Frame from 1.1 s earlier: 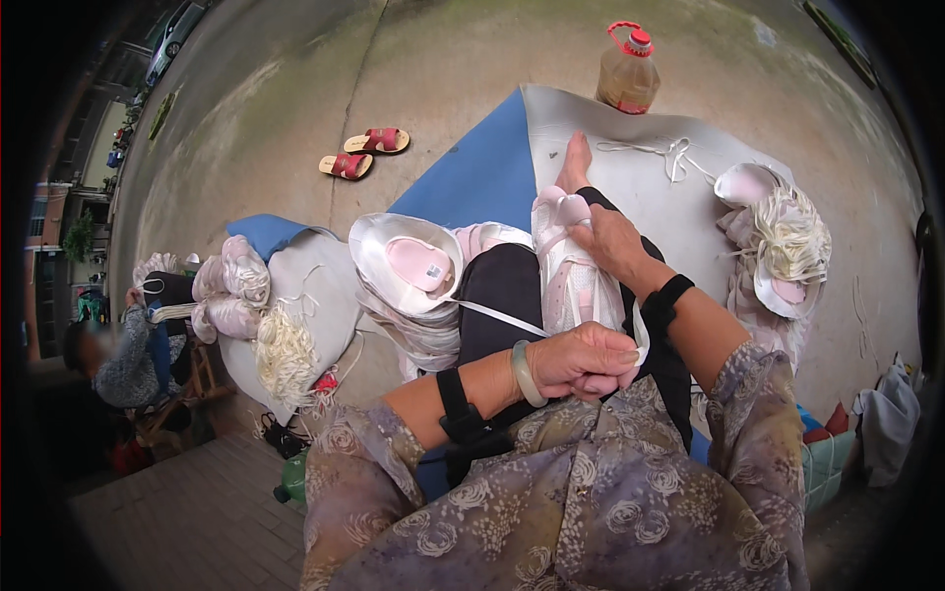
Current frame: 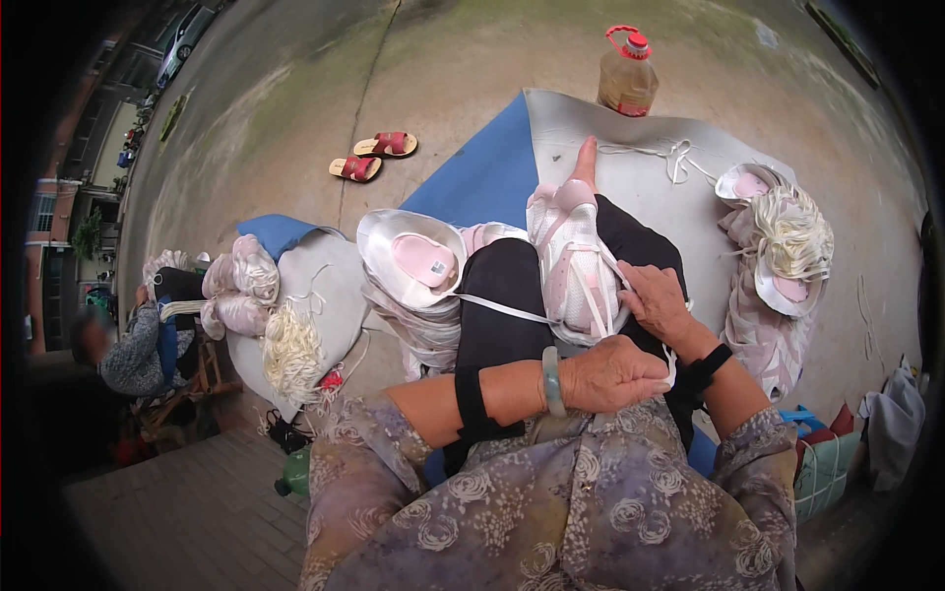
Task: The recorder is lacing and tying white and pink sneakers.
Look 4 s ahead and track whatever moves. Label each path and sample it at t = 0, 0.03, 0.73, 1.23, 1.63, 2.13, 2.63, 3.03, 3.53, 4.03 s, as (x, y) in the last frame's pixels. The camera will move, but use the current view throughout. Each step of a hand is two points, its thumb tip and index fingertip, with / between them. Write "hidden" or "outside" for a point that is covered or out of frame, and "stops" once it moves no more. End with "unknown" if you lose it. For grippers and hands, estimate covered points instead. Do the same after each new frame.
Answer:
white shoelace: (598, 303) (598, 303) (597, 288) (595, 266) (581, 264) stops
left hand: (666, 390)/(639, 387) (665, 391)/(638, 387) (680, 391)/(656, 385) (555, 384)/(557, 380) (430, 273)/(423, 264) (486, 295)/(490, 291) (281, 317)/(281, 311) (375, 292)/(380, 314) (546, 271)/(549, 290) (573, 286)/(573, 299)
right hand: (621, 299)/(621, 267) (623, 299)/(622, 267) (599, 306)/(582, 263) (696, 316)/(699, 313) (678, 286)/(681, 266) (711, 299)/(711, 289) (849, 314)/(851, 304) (753, 297)/(750, 314) (610, 273)/(616, 295) (621, 252)/(617, 260)

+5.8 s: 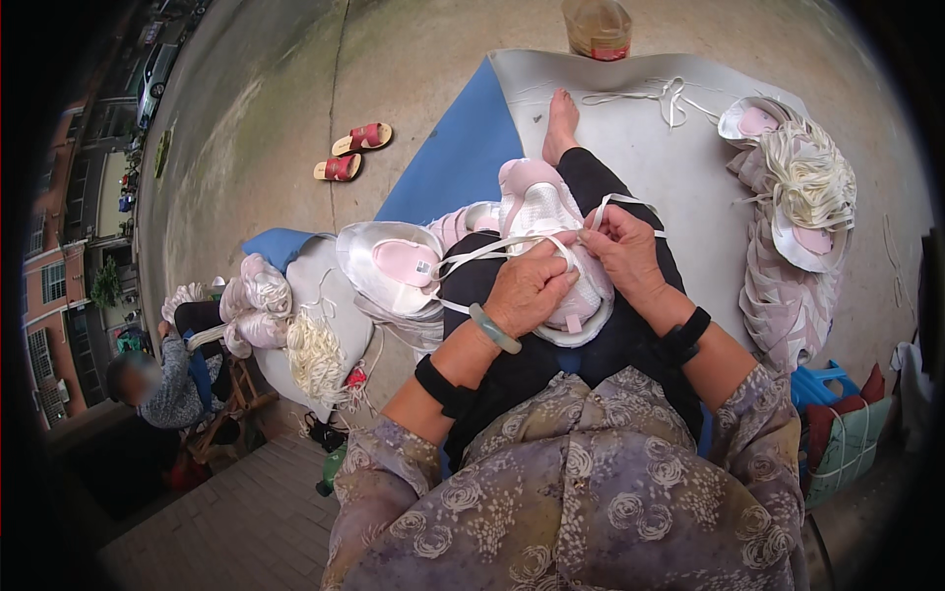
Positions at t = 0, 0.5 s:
left hand: (571, 275)/(565, 280) (511, 245)/(524, 248)

